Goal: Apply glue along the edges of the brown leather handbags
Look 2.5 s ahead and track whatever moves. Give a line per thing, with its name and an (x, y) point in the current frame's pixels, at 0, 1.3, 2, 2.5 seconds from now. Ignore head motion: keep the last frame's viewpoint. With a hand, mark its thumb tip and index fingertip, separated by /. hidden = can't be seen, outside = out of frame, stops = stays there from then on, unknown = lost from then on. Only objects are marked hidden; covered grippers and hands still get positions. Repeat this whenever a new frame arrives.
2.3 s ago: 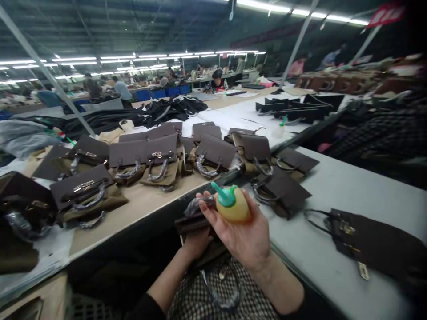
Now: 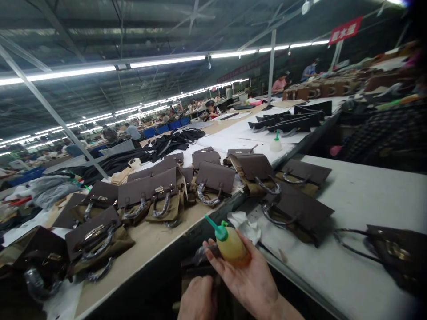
yellow glue bottle with green nozzle: (231, 244) (302, 306) (275, 274) (257, 281)
brown leather handbag with olive lining: hidden (220, 313) outside hidden
right hand: (230, 232)/(223, 233) (300, 279)/(274, 287) (274, 248)/(260, 256) (265, 260)/(246, 259)

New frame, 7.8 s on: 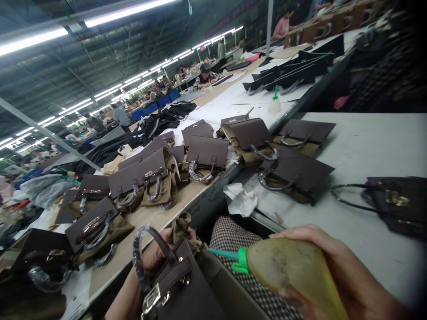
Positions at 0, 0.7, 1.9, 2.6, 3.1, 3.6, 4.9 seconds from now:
yellow glue bottle with green nozzle: (288, 272) (283, 255) (289, 263) (318, 297) (322, 281) (294, 266) (314, 287)
brown leather handbag with olive lining: (190, 289) (209, 300) outside outside (211, 301) (227, 283) outside
left hand: (179, 247)/(186, 236) (202, 254)/(211, 245) (206, 256)/(215, 246) (207, 260)/(214, 247) (204, 269)/(211, 250) (218, 281)/(227, 284) outside
right hand: (285, 286)/(289, 238) (278, 262)/(276, 231) (282, 269)/(276, 237) (307, 311)/(293, 272) (311, 277)/(303, 255) (286, 272)/(285, 248) (304, 284)/(302, 266)

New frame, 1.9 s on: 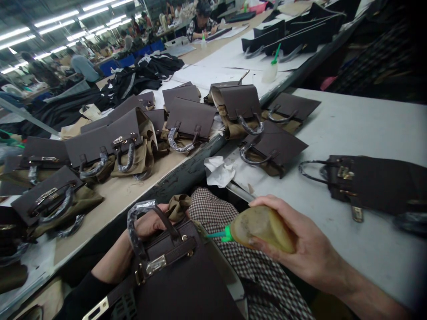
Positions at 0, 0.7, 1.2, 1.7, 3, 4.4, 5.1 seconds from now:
yellow glue bottle with green nozzle: (260, 230) (280, 258) (283, 241) (260, 228) (272, 243) (273, 282) (294, 284)
brown leather handbag with olive lining: (183, 280) (186, 288) (178, 266) (196, 248) (192, 277) (192, 278) (195, 277)
left hand: (178, 224)/(189, 214) (178, 229)/(188, 215) (173, 238)/(183, 220) (188, 246)/(196, 248) (174, 293)/(194, 288) (174, 291)/(191, 289) (178, 287)/(194, 286)
right hand: (252, 235)/(251, 206) (268, 269)/(261, 238) (275, 239)/(271, 220) (251, 234)/(254, 214) (264, 241)/(265, 227) (266, 270)/(261, 264) (292, 271)/(275, 255)

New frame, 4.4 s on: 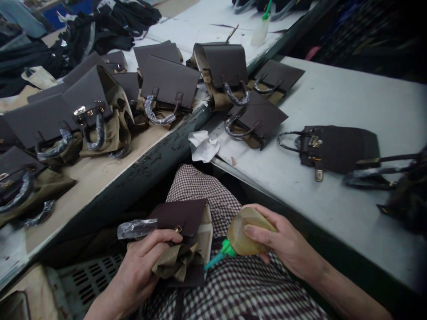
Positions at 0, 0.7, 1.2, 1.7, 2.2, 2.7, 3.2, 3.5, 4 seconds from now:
yellow glue bottle with green nozzle: (249, 234) (266, 232) (253, 222) (253, 213) (334, 200) (291, 218) (233, 234) (198, 244) (196, 229)
brown leather handbag with olive lining: (177, 242) (180, 240) (180, 239) (180, 237) (174, 235) (149, 219) (151, 263) (143, 253) (136, 251)
left hand: (160, 255)/(176, 251) (164, 251)/(179, 248) (166, 249)/(179, 249) (167, 245)/(181, 242) (157, 236)/(168, 228) (127, 190)/(130, 183) (132, 235)/(127, 216) (126, 226)/(132, 208) (123, 290)/(154, 236)
right hand: (244, 225)/(240, 221) (266, 222)/(252, 212) (252, 215)/(248, 206) (250, 209)/(254, 203) (310, 199)/(303, 186) (291, 212)/(256, 204) unknown

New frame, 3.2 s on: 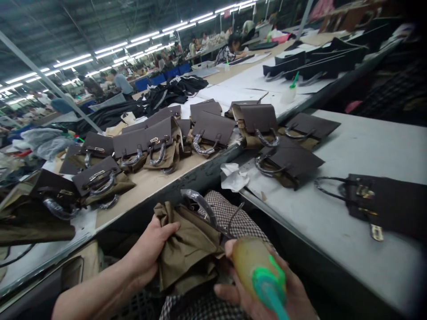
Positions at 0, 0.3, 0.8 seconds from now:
yellow glue bottle with green nozzle: (262, 241) (233, 241) (231, 232)
brown leather handbag with olive lining: (192, 251) (191, 237) (187, 233)
left hand: (183, 224)/(178, 212) (183, 215)/(182, 207) (176, 259)/(203, 224)

